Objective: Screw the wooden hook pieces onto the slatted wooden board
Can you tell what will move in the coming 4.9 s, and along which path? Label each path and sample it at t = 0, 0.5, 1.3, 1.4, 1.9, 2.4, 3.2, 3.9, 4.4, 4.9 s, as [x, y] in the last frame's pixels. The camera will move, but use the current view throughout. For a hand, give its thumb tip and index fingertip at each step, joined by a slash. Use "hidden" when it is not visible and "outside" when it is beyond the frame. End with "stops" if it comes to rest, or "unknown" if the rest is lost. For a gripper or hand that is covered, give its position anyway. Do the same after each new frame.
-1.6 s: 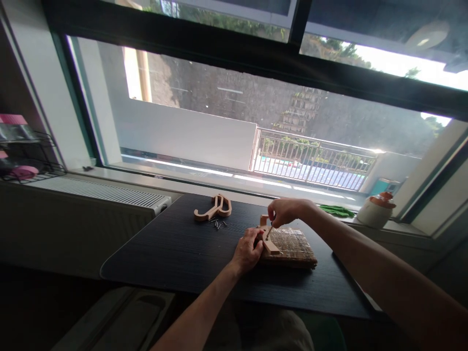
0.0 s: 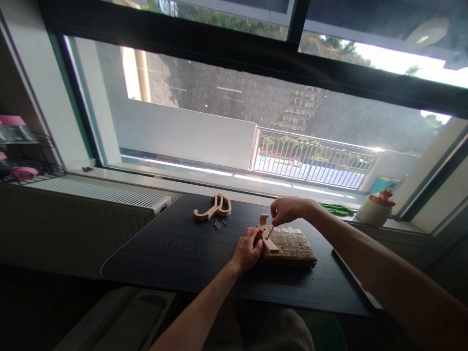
left hand: [261, 241]/[265, 232] [261, 241]/[265, 232] [260, 242]/[264, 232] [261, 241]/[264, 232] [260, 241]/[264, 232] [261, 241]/[265, 232] [271, 235]/[274, 235] stops
right hand: [274, 224]/[275, 220] [272, 223]/[275, 219] [267, 218]/[276, 219] [267, 219]/[274, 216] [274, 223]/[274, 218] [279, 223]/[278, 217] [271, 220]/[272, 212] [273, 221]/[277, 215] [265, 213]/[273, 213] [268, 212]/[273, 212]

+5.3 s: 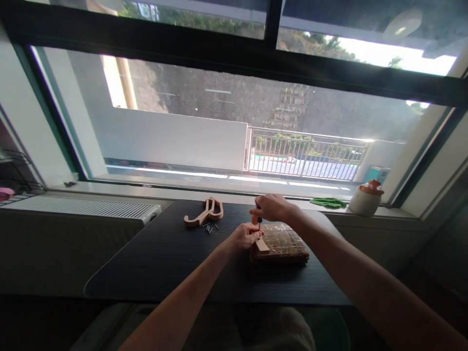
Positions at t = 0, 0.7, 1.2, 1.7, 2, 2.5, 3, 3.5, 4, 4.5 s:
right hand: [252, 214]/[259, 212] [259, 215]/[260, 210] [257, 210]/[262, 207] [259, 208]/[255, 205] [258, 211]/[259, 206] [251, 202]/[254, 211] [249, 198]/[255, 209] [253, 199]/[257, 210] stops

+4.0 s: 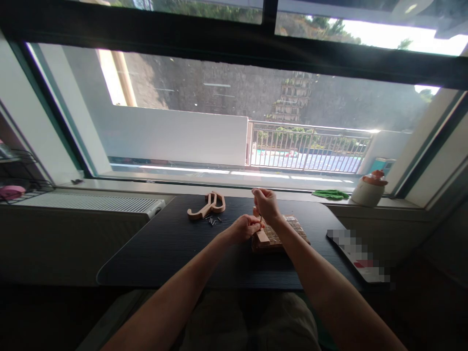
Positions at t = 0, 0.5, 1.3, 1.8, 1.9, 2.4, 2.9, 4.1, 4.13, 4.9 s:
left hand: [265, 226]/[264, 232] [265, 226]/[264, 233] [267, 225]/[268, 229] [267, 225]/[268, 230] [267, 225]/[268, 229] [269, 210]/[270, 214] [270, 210]/[272, 213] [269, 204]/[269, 207] [269, 204]/[269, 207] [271, 206]/[271, 211]
right hand: [254, 190]/[260, 201] [255, 191]/[259, 201] [260, 200]/[259, 201] [263, 199]/[258, 198] [263, 198]/[259, 198] [263, 198]/[260, 199] [265, 196]/[263, 197] [261, 198]/[263, 197] stops

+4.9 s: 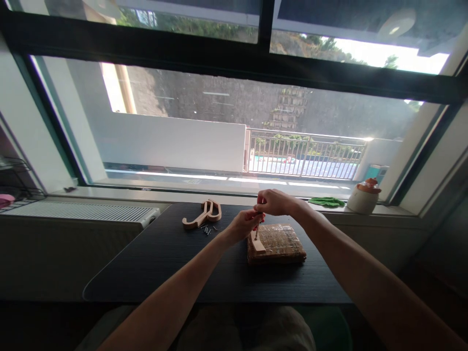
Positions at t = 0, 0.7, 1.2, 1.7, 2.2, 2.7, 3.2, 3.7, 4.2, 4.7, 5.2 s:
left hand: [266, 216]/[266, 221] [264, 222]/[266, 224] [265, 222]/[267, 223] [263, 223]/[266, 223] [265, 223]/[267, 225] [263, 222]/[265, 223] [263, 221]/[267, 223] [264, 222]/[267, 227] [261, 225]/[266, 230] [262, 229]/[267, 232] [266, 226]/[267, 229]

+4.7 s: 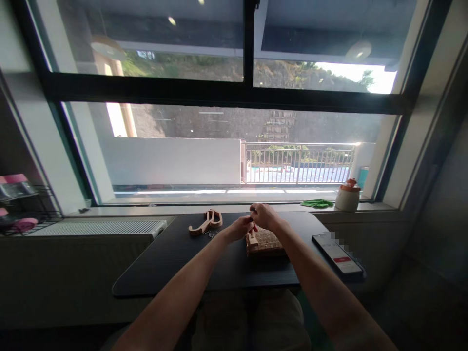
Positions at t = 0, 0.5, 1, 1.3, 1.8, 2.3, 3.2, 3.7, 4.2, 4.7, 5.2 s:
left hand: [254, 225]/[259, 228] [257, 223]/[258, 226] [257, 222]/[259, 225] [258, 223]/[259, 226] [255, 230]/[257, 231] [247, 248]/[253, 234] [252, 248]/[252, 237] [255, 239]/[254, 238] [250, 244]/[252, 238] [256, 249]/[255, 242] [255, 248]/[255, 242]

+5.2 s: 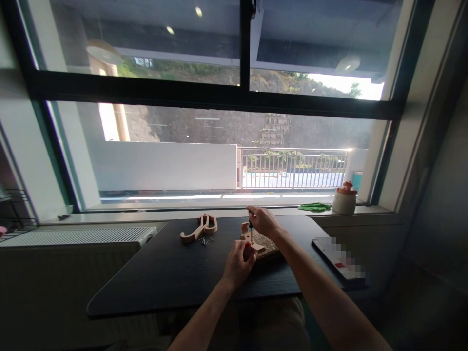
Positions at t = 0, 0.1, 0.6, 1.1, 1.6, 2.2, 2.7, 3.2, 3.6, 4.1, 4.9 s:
black-handled screwdriver: [251, 224] [251, 225] [251, 225] [251, 225] [252, 225] [254, 225] [251, 226] [250, 226] [250, 224] [259, 228] [262, 227]
slatted wooden board: [266, 244] [266, 244] [266, 244] [266, 244] [266, 244] [266, 244] [266, 244] [266, 244] [263, 245] [250, 246] [251, 246]
wooden hook piece: [252, 243] [252, 243] [251, 242] [251, 242] [252, 243] [252, 243] [251, 243] [251, 244] [252, 242] [257, 252] [259, 251]
left hand: [253, 253]/[253, 247] [253, 253]/[253, 247] [253, 252]/[251, 248] [254, 252]/[251, 251] [254, 252]/[251, 251] [254, 252]/[251, 250] [253, 253]/[252, 251] [253, 253]/[250, 251] [249, 227]/[249, 220] [251, 250]/[246, 236] [265, 251]/[259, 251]
right hand: [251, 214]/[246, 209] [251, 214]/[247, 210] [251, 215]/[246, 207] [250, 214]/[249, 210] [251, 212]/[250, 214] [252, 214]/[252, 217] [244, 214]/[249, 215] [245, 217]/[247, 215] [248, 219]/[246, 214] [255, 227]/[253, 216] [260, 224]/[258, 215]

